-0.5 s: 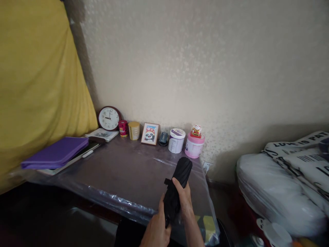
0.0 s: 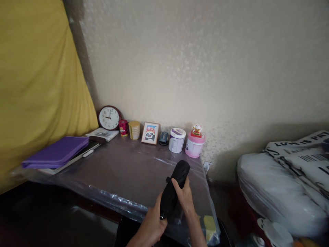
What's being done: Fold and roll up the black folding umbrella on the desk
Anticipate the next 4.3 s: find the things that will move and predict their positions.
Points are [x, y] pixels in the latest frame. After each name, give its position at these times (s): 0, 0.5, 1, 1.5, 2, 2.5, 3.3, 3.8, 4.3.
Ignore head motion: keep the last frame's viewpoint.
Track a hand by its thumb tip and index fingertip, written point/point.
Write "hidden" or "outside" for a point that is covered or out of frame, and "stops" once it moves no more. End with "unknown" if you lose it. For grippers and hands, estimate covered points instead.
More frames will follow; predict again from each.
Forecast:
left hand: [167, 217]/[166, 192] [160, 216]/[158, 188] [159, 215]/[162, 189] [158, 215]/[164, 191] [159, 219]/[160, 191] [161, 220]/[161, 193] [161, 219]/[162, 192] [160, 216]/[162, 192] [158, 210]/[159, 188]
right hand: [174, 179]/[182, 174] [174, 183]/[170, 181] [175, 187]/[174, 191] [172, 182]/[170, 187] [181, 180]/[178, 181] [178, 186]/[174, 181] [171, 187]/[167, 184] [178, 186]/[174, 187] [194, 194]/[192, 193]

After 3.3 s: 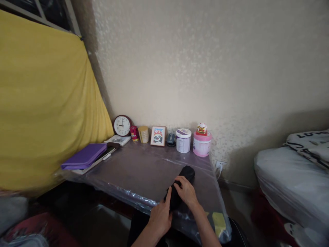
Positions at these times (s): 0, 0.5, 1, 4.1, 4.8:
left hand: [169, 214]/[169, 189] [169, 211]/[169, 189] [166, 205]/[165, 185] [173, 201]/[169, 189] [172, 210]/[172, 190]
right hand: [177, 184]/[174, 181] [183, 183]/[180, 184] [200, 191]/[199, 190] [204, 201]/[201, 205] [195, 178]/[186, 172]

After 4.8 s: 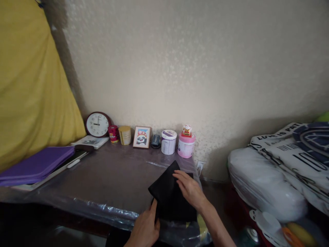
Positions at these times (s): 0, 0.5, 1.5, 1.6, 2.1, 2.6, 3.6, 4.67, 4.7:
left hand: [156, 219]/[157, 196] [156, 219]/[156, 195] [159, 224]/[165, 199] [159, 225]/[165, 199] [158, 228]/[161, 199] [159, 226]/[158, 200] stops
right hand: [181, 182]/[173, 175] [170, 175]/[166, 177] [161, 177]/[159, 178] [161, 179]/[159, 179] [167, 191]/[163, 186] [175, 168]/[173, 167] [195, 197]/[196, 194] [164, 181]/[168, 174] [163, 181]/[167, 174]

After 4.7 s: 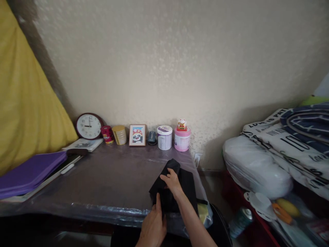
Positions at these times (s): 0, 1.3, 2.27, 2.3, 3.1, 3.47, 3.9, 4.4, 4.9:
right hand: [162, 175]/[166, 168] [167, 191]/[161, 186] [162, 195]/[155, 198] [167, 191]/[160, 191] [193, 182]/[193, 180] [185, 176]/[183, 176] [168, 168]/[169, 164] [164, 171]/[169, 165] [163, 182]/[159, 180]

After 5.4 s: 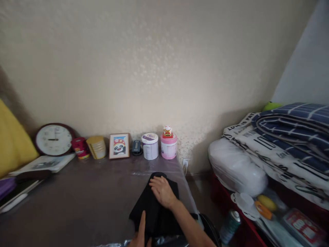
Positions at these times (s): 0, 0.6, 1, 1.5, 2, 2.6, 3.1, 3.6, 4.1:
left hand: [146, 237]/[142, 213] [147, 238]/[141, 213] [147, 235]/[140, 213] [146, 233]/[139, 214] [144, 232]/[136, 214] [146, 236]/[138, 214] [145, 237]/[133, 215] [144, 240]/[144, 213] [146, 240]/[140, 214]
right hand: [153, 188]/[149, 186] [153, 185]/[149, 183] [180, 188]/[179, 186] [175, 190]/[174, 195] [176, 189]/[176, 195] [155, 177]/[154, 176] [147, 181]/[149, 178] [145, 201]/[139, 200] [153, 182]/[149, 179]

